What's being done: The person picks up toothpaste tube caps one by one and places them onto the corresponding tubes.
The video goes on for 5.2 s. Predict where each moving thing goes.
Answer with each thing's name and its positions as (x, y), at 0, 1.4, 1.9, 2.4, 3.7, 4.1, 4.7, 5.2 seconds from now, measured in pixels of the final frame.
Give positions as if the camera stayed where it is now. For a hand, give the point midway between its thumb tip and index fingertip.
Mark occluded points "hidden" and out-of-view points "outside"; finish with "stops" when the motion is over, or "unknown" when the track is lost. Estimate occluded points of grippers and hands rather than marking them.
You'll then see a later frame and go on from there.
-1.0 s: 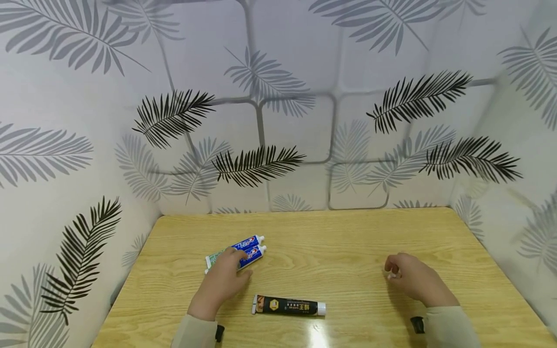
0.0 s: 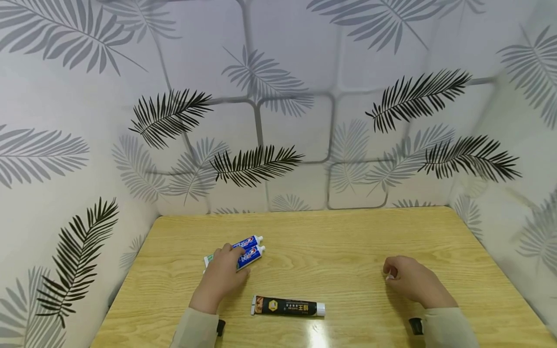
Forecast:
blue and green toothpaste tube: (246, 258) (247, 261) (245, 262) (247, 267) (268, 267) (274, 269) (281, 268) (283, 269)
small white cap: (388, 276) (381, 278) (377, 275) (369, 270) (331, 257) (321, 257) (315, 258) (313, 260)
left hand: (252, 254) (249, 255) (250, 257) (252, 260) (272, 262) (279, 262) (288, 260) (289, 260)
right hand: (378, 270) (375, 272) (370, 270) (360, 263) (327, 252) (318, 251) (312, 252) (311, 254)

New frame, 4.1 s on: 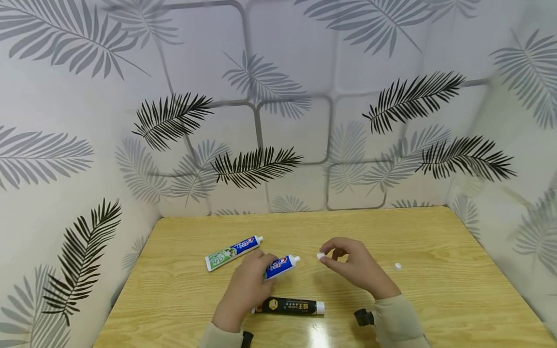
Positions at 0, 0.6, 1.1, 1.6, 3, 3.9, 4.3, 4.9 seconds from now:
small white cap: (320, 256) (314, 257) (312, 259) (313, 262) stops
left hand: (279, 262) (288, 259) (289, 260) (291, 263) stops
right hand: (317, 250) (311, 251) (310, 253) (310, 255) stops

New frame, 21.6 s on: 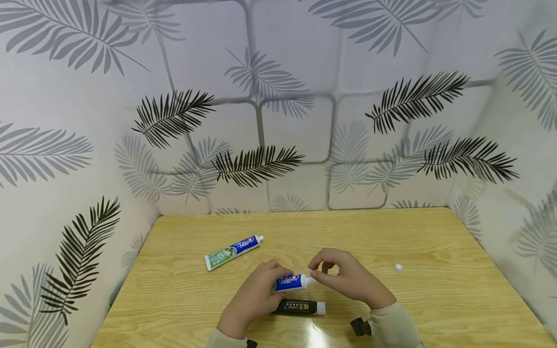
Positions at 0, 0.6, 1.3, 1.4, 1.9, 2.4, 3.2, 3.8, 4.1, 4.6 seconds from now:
small white cap: (310, 280) (313, 293) stops
left hand: (290, 274) (292, 272) (289, 266) (288, 266) (276, 257) (265, 251) (254, 246) (249, 245) stops
right hand: (308, 264) (308, 264) (313, 260) (315, 259) (332, 253) (354, 247) (381, 247) (385, 256) (385, 260) (385, 263)

